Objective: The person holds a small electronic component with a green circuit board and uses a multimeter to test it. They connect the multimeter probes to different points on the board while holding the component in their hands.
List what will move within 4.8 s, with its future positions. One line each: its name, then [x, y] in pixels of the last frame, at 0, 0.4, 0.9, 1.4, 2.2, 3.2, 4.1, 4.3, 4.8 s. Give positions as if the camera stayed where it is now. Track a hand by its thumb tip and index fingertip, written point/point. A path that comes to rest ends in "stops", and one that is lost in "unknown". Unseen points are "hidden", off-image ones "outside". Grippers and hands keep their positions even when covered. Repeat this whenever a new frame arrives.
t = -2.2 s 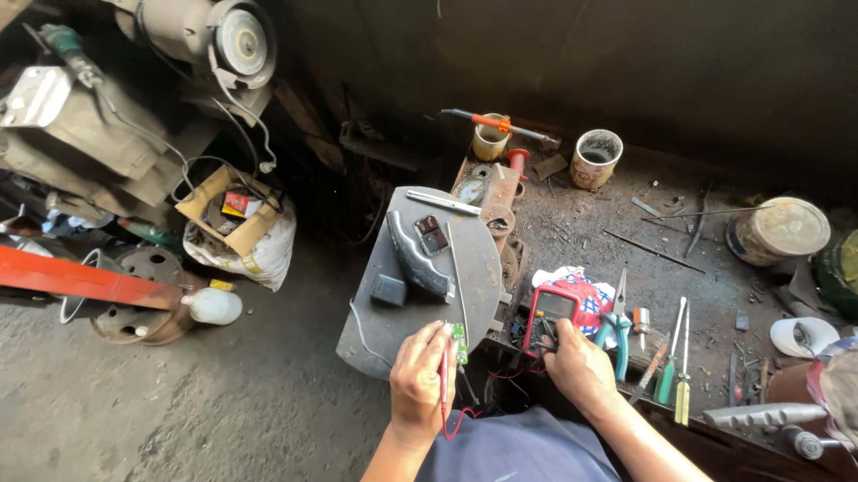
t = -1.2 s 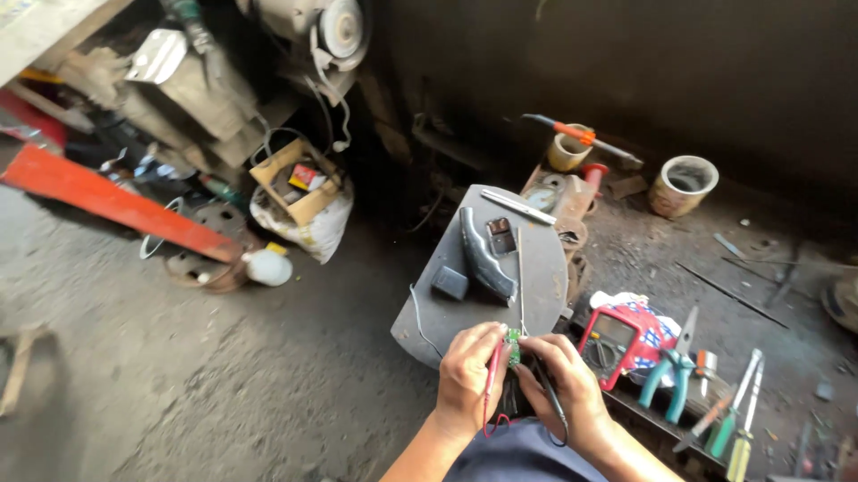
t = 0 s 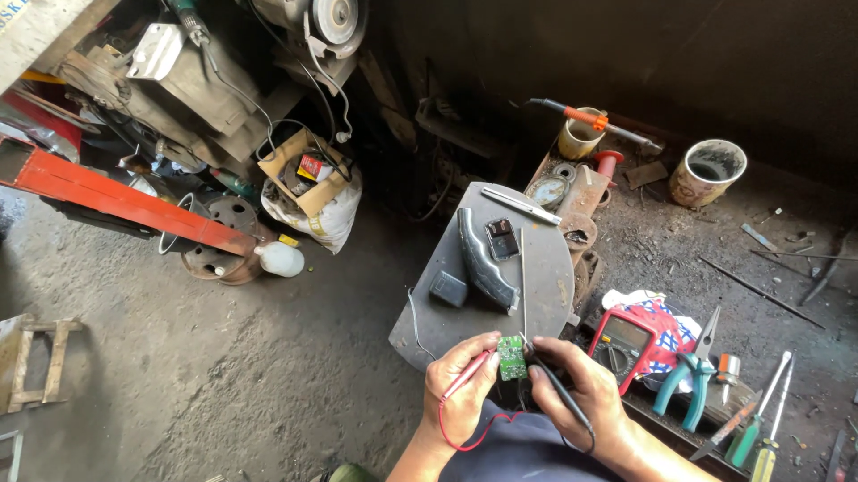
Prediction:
right hand: [534, 374]/[537, 343] [523, 374]/[521, 350] [523, 366]/[520, 351] [522, 369]/[520, 355] [523, 369]/[521, 357] [523, 370]/[521, 357] [527, 371]/[529, 361] [527, 371]/[527, 362] [530, 364]/[529, 355]

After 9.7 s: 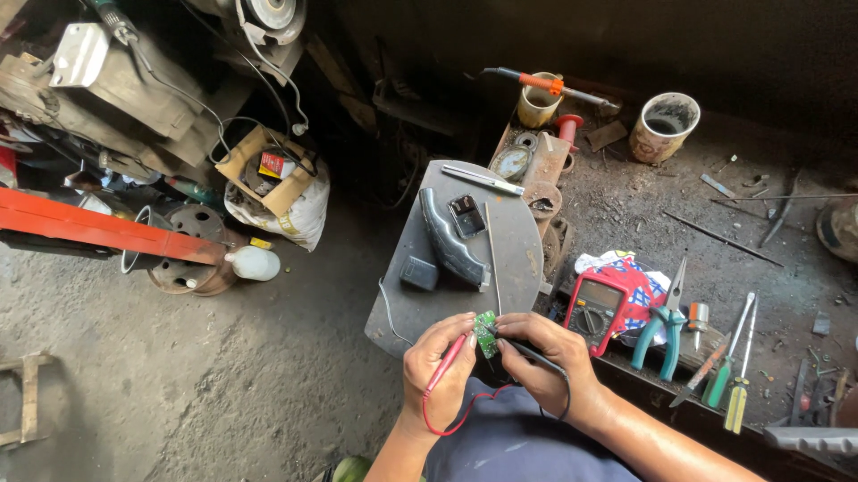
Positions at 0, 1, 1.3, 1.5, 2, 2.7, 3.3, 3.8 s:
red multimeter probe: [445, 361] [441, 359] [440, 358] [441, 357] [443, 359] [438, 354] [465, 396] [461, 370]
black multimeter probe: [535, 356] [534, 359] [534, 359] [535, 358] [537, 359] [516, 364] [518, 355] [520, 354]
left hand: [472, 337]/[475, 325] [470, 337]/[475, 325] [472, 336]/[475, 326] [471, 335]/[476, 324] [472, 335]/[476, 325] [462, 329]/[466, 317] [466, 368]/[476, 343] [491, 358]/[475, 350]

